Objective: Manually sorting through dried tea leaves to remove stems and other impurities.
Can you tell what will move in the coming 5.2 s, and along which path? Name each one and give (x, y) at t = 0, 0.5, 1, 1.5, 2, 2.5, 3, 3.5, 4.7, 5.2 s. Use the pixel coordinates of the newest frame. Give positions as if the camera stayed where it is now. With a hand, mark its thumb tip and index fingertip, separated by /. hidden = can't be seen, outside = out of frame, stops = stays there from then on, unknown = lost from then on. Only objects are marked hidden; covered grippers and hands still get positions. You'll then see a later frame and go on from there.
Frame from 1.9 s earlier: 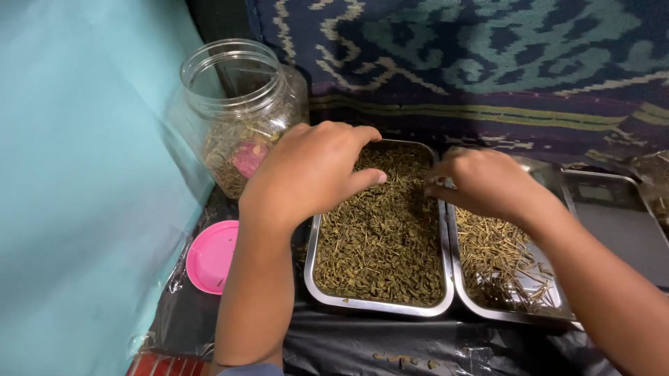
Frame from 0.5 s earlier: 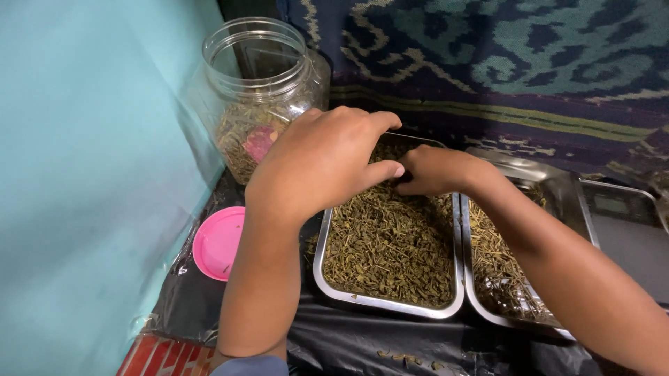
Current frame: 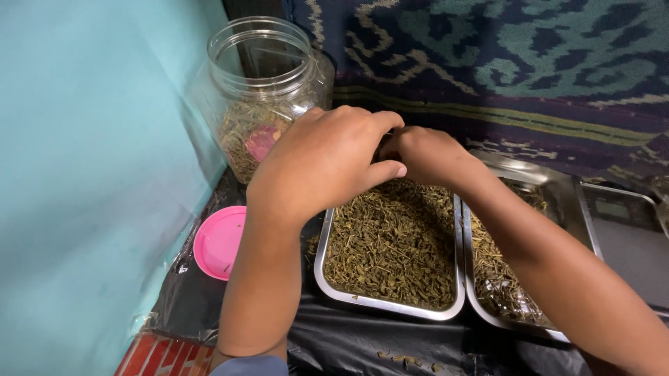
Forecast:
left hand: (397, 171)/(394, 128) (395, 170)/(395, 123) (398, 172)/(387, 142) (400, 172)/(391, 142) (399, 172)/(396, 128) (400, 173)/(399, 126) (399, 173)/(392, 141) (397, 171)/(394, 126) (408, 154)/(380, 166) (404, 159)/(387, 171)
right hand: (397, 166)/(380, 159) (375, 178)/(386, 183) (399, 170)/(386, 165) (406, 155)/(395, 149) (412, 150)/(401, 151) (407, 171)/(399, 164) (404, 170)/(387, 170) (388, 181)/(400, 176) (405, 170)/(403, 167) (416, 187)/(415, 187)

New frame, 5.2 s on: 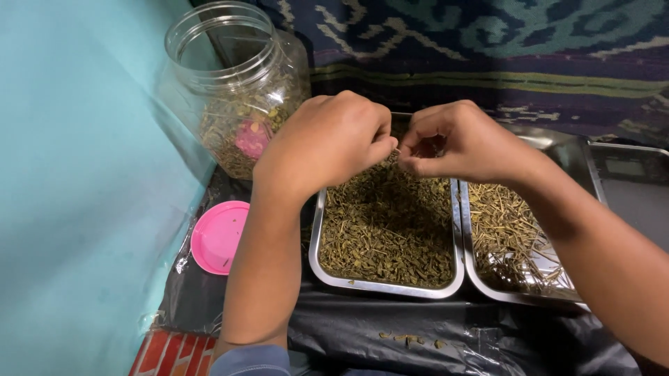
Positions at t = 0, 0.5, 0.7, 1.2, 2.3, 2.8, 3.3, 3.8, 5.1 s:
thin pale tea stem: (397, 149) (389, 151) (389, 147) (263, 11) hidden hidden hidden hidden hidden
left hand: (384, 138)/(368, 152) (378, 141)/(366, 149) (381, 143)/(370, 146) (243, 15)/(234, 22) (438, 178)/(431, 144) (408, 170)/(407, 120) (414, 174)/(410, 131) (410, 168)/(410, 119) (393, 154)/(385, 123)
right hand: (403, 166)/(402, 166) (452, 184)/(452, 178) (512, 185)/(509, 173) (457, 236)/(447, 198) (517, 182)/(528, 157) (414, 254)/(416, 229) (401, 265)/(387, 234) (435, 225)/(414, 195) (389, 151)/(385, 155)

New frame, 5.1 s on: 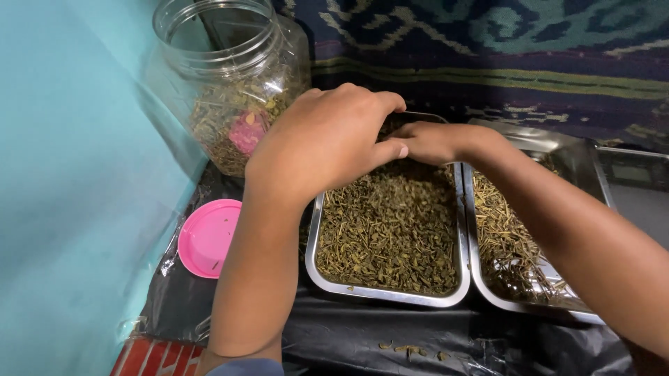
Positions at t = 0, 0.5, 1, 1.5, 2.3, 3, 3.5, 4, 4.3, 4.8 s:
left hand: (400, 151)/(391, 119) (394, 151)/(392, 107) (398, 150)/(384, 127) (396, 148)/(393, 103) (396, 149)/(381, 119) (392, 144)/(387, 99) (390, 138)/(393, 95) (395, 159)/(398, 127) (404, 176)/(395, 151) (394, 201)/(390, 195)
right hand: (391, 150)/(385, 156) (400, 147)/(394, 173) (395, 131)/(404, 134) (373, 155)/(374, 154) (391, 147)/(397, 165) (419, 168)/(397, 178) (432, 215)/(413, 177) (456, 227)/(447, 182) (451, 224)/(442, 186) (455, 236)/(448, 194)

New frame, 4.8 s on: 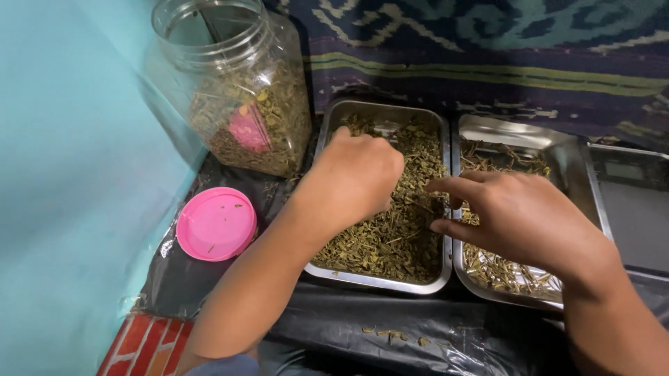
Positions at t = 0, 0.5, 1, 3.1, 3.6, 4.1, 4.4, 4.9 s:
left hand: (379, 193)/(376, 187) (373, 169)/(377, 192) (370, 162)/(364, 187) (305, 24)/(278, 20) (355, 164)/(357, 109) (358, 170)/(364, 117) (371, 186)/(382, 123) (418, 224)/(405, 204)
right hand: (436, 228)/(431, 187) (442, 233)/(436, 193) (439, 241)/(429, 199) (436, 244)/(424, 200) (394, 272)/(384, 242) (397, 258)/(408, 256) (410, 231)/(414, 226) (440, 199)/(444, 189)

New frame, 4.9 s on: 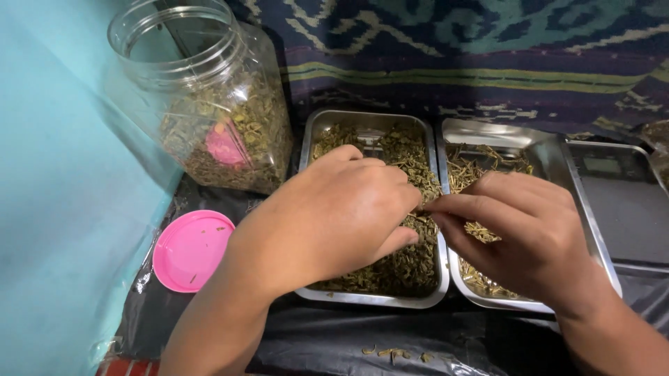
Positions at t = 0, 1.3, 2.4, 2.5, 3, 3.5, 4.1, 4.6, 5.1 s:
small dark tea piece: (422, 208) (456, 184) hidden hidden hidden hidden hidden hidden hidden
short brown tea stem: hidden hidden hidden hidden (402, 212) (416, 211) hidden hidden hidden
left hand: (412, 240)/(396, 219) (398, 237)/(385, 214) (388, 230)/(376, 207) (389, 227)/(373, 209) (394, 229)/(375, 211) (402, 201)/(380, 220) (399, 202)/(376, 214) (383, 211)/(365, 197) (379, 205)/(365, 186)
right hand: (433, 213)/(436, 202) (467, 190)/(474, 179) (426, 233)/(414, 203) (417, 237)/(405, 201) (412, 223)/(402, 210) (431, 221)/(414, 205) (498, 184)/(501, 169) (536, 181)/(535, 149) (412, 252)/(403, 215)

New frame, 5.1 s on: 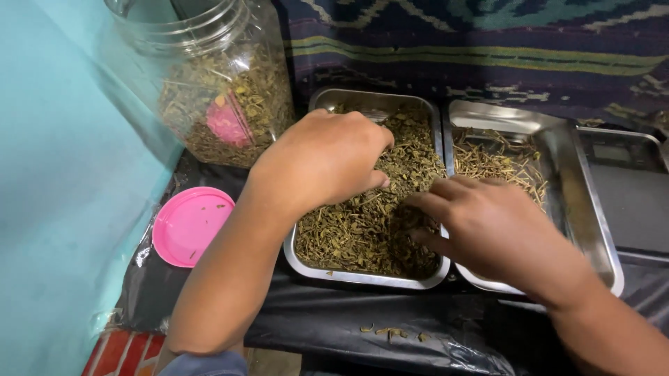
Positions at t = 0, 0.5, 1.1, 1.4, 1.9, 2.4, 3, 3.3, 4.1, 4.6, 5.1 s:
left hand: (386, 183)/(372, 164) (388, 182)/(375, 160) (387, 180)/(372, 157) (388, 179)/(371, 158) (388, 177)/(378, 149) (386, 175)/(377, 146) (385, 173)/(374, 149) (383, 172)/(372, 150) (356, 157)/(345, 161) (358, 157)/(352, 165) (404, 181)/(397, 181)
right hand: (417, 232)/(409, 195) (425, 212)/(413, 173) (459, 189)/(443, 149) (446, 204)/(426, 171) (436, 222)/(414, 201) (430, 229)/(391, 203) (412, 247)/(380, 220) (404, 242)/(386, 212) (433, 207)/(426, 184) (433, 207)/(428, 183) (420, 192)/(418, 171)

